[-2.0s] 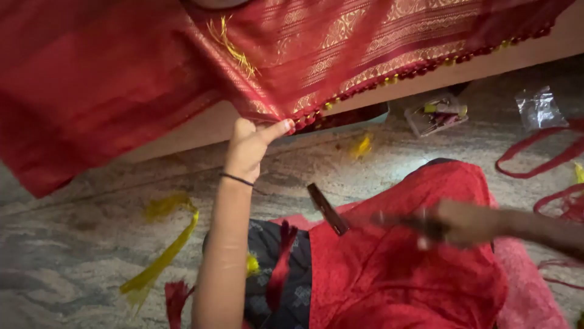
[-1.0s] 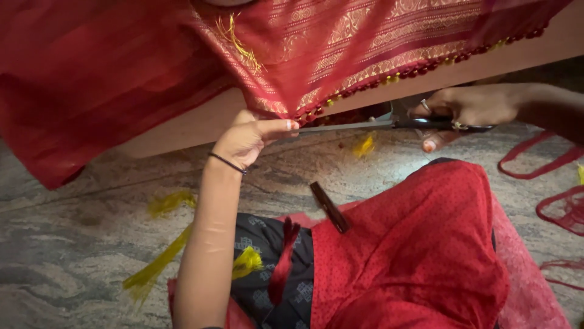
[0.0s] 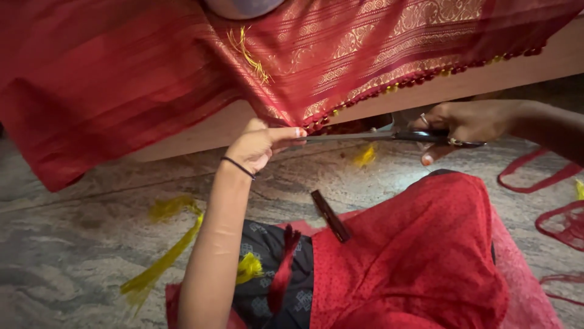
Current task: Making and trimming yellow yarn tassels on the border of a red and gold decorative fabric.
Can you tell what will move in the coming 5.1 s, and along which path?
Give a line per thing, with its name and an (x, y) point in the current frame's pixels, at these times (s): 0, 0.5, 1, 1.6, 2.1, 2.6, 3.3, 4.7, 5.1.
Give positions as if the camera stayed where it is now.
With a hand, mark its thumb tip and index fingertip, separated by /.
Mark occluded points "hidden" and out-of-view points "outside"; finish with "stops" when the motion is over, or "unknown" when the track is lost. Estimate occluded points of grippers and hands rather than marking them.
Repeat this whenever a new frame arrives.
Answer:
large scissors with black handles: (394, 136) (392, 135) (401, 140) (395, 142) (388, 138) (387, 137) (392, 141) (402, 220) (385, 266)
left hand: (296, 133)/(299, 124) (296, 131)/(299, 123) (292, 129)/(294, 127) (289, 129)/(293, 129) (293, 129)/(295, 128) (293, 130)/(296, 128) (293, 130)/(294, 129) (274, 117)/(278, 133) (287, 128)/(297, 129)
right hand: (420, 165)/(429, 150) (425, 162)/(431, 153) (417, 172)/(430, 151) (427, 169)/(412, 132) (412, 163)/(403, 142) (416, 161)/(409, 128) (423, 166)/(420, 142) (431, 235)/(428, 229) (407, 295)/(422, 288)

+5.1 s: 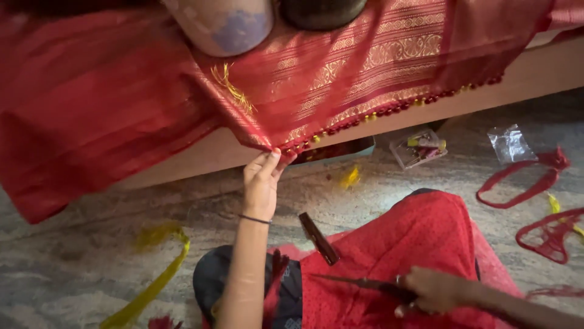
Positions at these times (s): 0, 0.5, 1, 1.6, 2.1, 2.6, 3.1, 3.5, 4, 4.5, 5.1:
large scissors with black handles: (376, 285) (404, 287) (384, 271) stops
red and gold fabric with tasseled border: (255, 90) (261, 86) (260, 88) (257, 88) (266, 84) (269, 81) (269, 87) (268, 89) (265, 86) (264, 85) (264, 91)
left hand: (274, 151)/(284, 152) (281, 139)/(290, 144) (283, 154)/(290, 149) (270, 160)/(274, 156) (303, 162)/(298, 158) (283, 141)/(291, 140) (290, 151)/(292, 147) (291, 157)/(292, 148) (295, 146)/(300, 140) (296, 154)/(292, 153) (294, 153)/(288, 153)
right hand: (399, 314)/(414, 306) (434, 306)/(429, 296) (309, 170)/(304, 161) (286, 153)/(279, 160) (303, 174)/(312, 183) (317, 178)/(312, 180) (304, 151)/(301, 144) (292, 143)/(286, 152) (299, 156)/(290, 156) (301, 155)/(298, 153) (299, 162)/(300, 158)

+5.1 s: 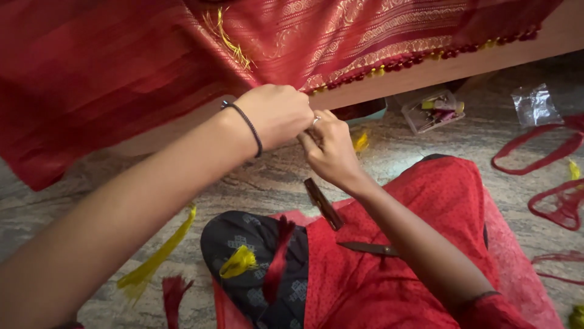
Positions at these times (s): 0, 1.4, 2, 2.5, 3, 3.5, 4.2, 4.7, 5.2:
large scissors with black handles: (385, 249) (399, 197) (367, 142) (363, 134) (365, 134) (370, 141) (367, 136) (367, 138) (373, 140)
red and gold fabric with tasseled border: (261, 53) (273, 36) (269, 36) (271, 36) (272, 39) (266, 39) (270, 39) stops
left hand: (295, 123)/(288, 123) (291, 94)/(305, 90) (287, 90)/(304, 86) (289, 92)/(304, 89) (285, 97)/(300, 88) (270, 90)/(283, 80) (276, 93)/(292, 84) stops
right hand: (300, 133)/(301, 129) (414, 231)/(418, 222) (366, 208)/(392, 189) (365, 194)/(391, 184) (368, 191)/(390, 186) (374, 202)/(397, 190) (374, 189)/(386, 183) (376, 189)/(393, 187) (379, 201)/(400, 187)

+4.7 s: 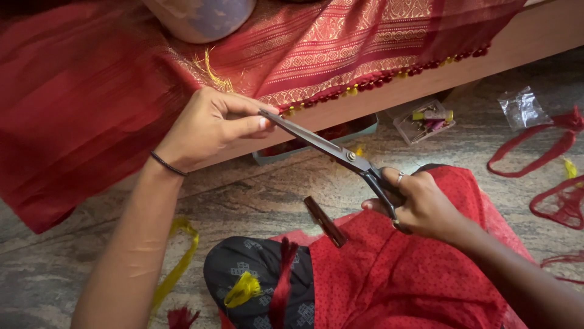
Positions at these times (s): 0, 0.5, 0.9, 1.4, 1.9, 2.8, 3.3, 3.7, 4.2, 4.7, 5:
large scissors with black handles: (349, 158) (355, 160) (350, 156) (351, 159) (354, 156) (354, 154) (352, 152) (353, 150) (349, 147) (354, 151) (364, 154)
right hand: (368, 203)/(384, 200) (371, 215)/(391, 199) (368, 204)/(384, 198) (368, 202)/(390, 196) (370, 205)/(390, 195) (372, 207)/(391, 194) (372, 195)/(387, 193) (371, 203)/(391, 186) (371, 194)/(388, 187) (375, 201)/(394, 193) (380, 207)/(394, 198)

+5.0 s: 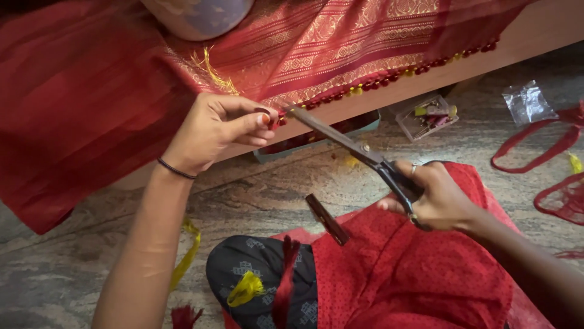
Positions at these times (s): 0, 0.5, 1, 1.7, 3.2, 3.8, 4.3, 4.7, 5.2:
large scissors with black handles: (365, 154) (352, 157) (363, 163) (388, 304) (392, 308) (398, 285) (391, 157) (382, 149) (375, 148)
red and gold fabric with tasseled border: (254, 69) (254, 69) (254, 73) (252, 70) (259, 75) (252, 77) stops
left hand: (260, 116)/(272, 111) (262, 118)/(273, 116) (276, 139)/(289, 133) (289, 167)/(290, 152) (270, 152)/(269, 134) (273, 144)/(278, 137) stops
right hand: (382, 206)/(396, 196) (370, 208)/(391, 194) (374, 207)/(382, 199) (422, 326)/(427, 306) (364, 123)/(369, 124) (436, 313)/(435, 284) (436, 176)/(442, 163) (421, 167)/(433, 152) (415, 166)/(422, 147)

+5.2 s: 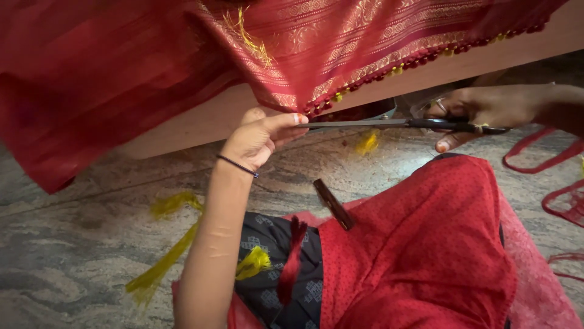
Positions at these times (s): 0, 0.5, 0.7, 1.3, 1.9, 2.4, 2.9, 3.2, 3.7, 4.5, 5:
large scissors with black handles: (403, 122) (417, 124) (409, 123) (422, 241) (402, 277) (412, 271) (412, 271) (412, 271) (412, 271) (412, 271) hidden
red and gold fabric with tasseled border: (278, 48) (280, 47) (283, 49) (274, 44) (276, 48) (283, 50) (276, 54) (280, 50) (284, 50) (93, 152) (93, 152)
left hand: (295, 118)/(299, 113) (296, 118)/(301, 118) (298, 119)/(303, 118) (281, 110)/(291, 113) (286, 114)/(301, 106) (313, 114)/(314, 108) (311, 115)/(308, 101) (310, 115)/(311, 106) (319, 118)/(311, 103) (216, 223)/(218, 213) (227, 193)/(230, 184)
right hand: (434, 150)/(440, 134) (448, 155)/(458, 140) (441, 151)/(459, 133) (447, 277)/(458, 261) (454, 310)/(440, 288) (404, 255)/(406, 243) (332, 112)/(334, 95) (344, 110)/(347, 95) (336, 118)/(350, 91) (285, 321)/(273, 314) (265, 295)/(270, 287)

